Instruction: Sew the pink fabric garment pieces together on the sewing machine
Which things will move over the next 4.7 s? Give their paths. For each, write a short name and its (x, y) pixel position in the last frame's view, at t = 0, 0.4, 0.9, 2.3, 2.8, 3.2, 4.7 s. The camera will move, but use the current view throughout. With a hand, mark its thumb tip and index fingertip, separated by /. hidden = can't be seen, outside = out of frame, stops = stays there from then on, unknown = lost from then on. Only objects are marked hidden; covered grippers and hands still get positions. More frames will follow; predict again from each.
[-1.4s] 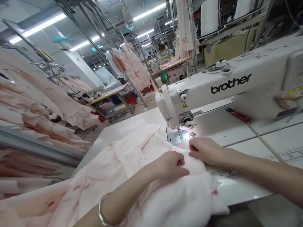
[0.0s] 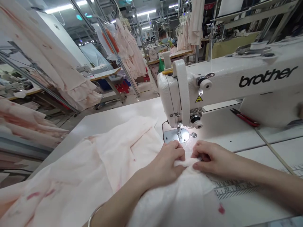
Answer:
pink printed fleece garment: (125, 173) (123, 171) (125, 168) (125, 166) (126, 166) (123, 171) (125, 156)
left hand: (181, 168)/(180, 166) (183, 168)/(180, 166) (186, 160)/(183, 167) (185, 161)/(188, 166) (186, 158)/(188, 159) (186, 158)/(189, 161) (175, 152)/(180, 144)
right hand: (195, 166)/(197, 164) (194, 160)/(197, 161) (194, 159)/(201, 161) (192, 164)/(192, 160) (190, 159)/(196, 160) (191, 157)/(194, 159) (193, 148)/(183, 145)

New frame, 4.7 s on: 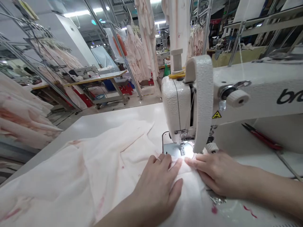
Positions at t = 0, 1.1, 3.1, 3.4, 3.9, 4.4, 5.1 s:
pink printed fleece garment: (114, 177) (124, 155) (121, 169) (116, 170) (118, 164) (119, 161) (111, 179)
left hand: (178, 177)/(183, 164) (178, 170)/(181, 156) (183, 175)/(186, 169) (178, 179)/(183, 175) (178, 185)/(185, 166) (178, 173)/(183, 158) (173, 162)/(180, 163)

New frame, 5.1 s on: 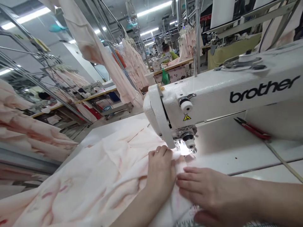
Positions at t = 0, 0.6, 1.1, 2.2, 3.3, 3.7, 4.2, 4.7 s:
pink printed fleece garment: (116, 177) (117, 179) (115, 181) (120, 167) (122, 172) (120, 168) (120, 159) (118, 153)
left hand: (168, 160)/(174, 161) (174, 170)/(183, 166) (171, 165)/(178, 161) (167, 167)/(176, 158) (180, 181)/(186, 180) (178, 187)/(182, 189) (178, 174)/(181, 173) (172, 157)/(179, 154)
right hand: (194, 215)/(179, 191) (189, 169)/(183, 170) (185, 154)/(177, 158) (190, 160)/(181, 159) (194, 169)/(184, 168) (195, 175)/(185, 172) (189, 170)/(183, 171) (188, 158)/(186, 159)

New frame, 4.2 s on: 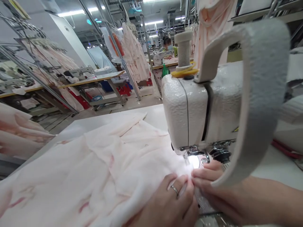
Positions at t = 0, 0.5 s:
pink printed fleece garment: (107, 173) (105, 163)
left hand: (193, 202)/(195, 198) (182, 173)/(190, 168)
right hand: (209, 196)/(197, 194) (205, 176)/(198, 175)

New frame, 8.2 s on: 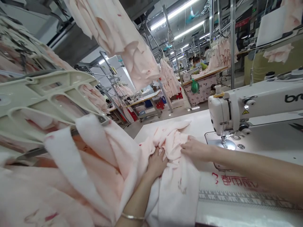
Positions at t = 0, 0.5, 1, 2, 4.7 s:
pink printed fleece garment: (168, 167) (183, 176) (177, 183) (176, 186) (196, 178)
left hand: (167, 157)/(164, 149) (154, 151)/(157, 146) (148, 133)/(147, 131) outside (174, 140)/(172, 134)

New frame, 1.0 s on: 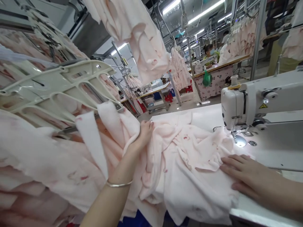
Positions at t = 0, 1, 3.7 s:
pink printed fleece garment: (182, 167) (181, 170) (201, 166)
left hand: (157, 122)/(157, 120) (146, 205)/(140, 198) (182, 130)/(180, 124)
right hand: (234, 184)/(220, 169) (205, 165)/(194, 162) (182, 121)/(182, 123)

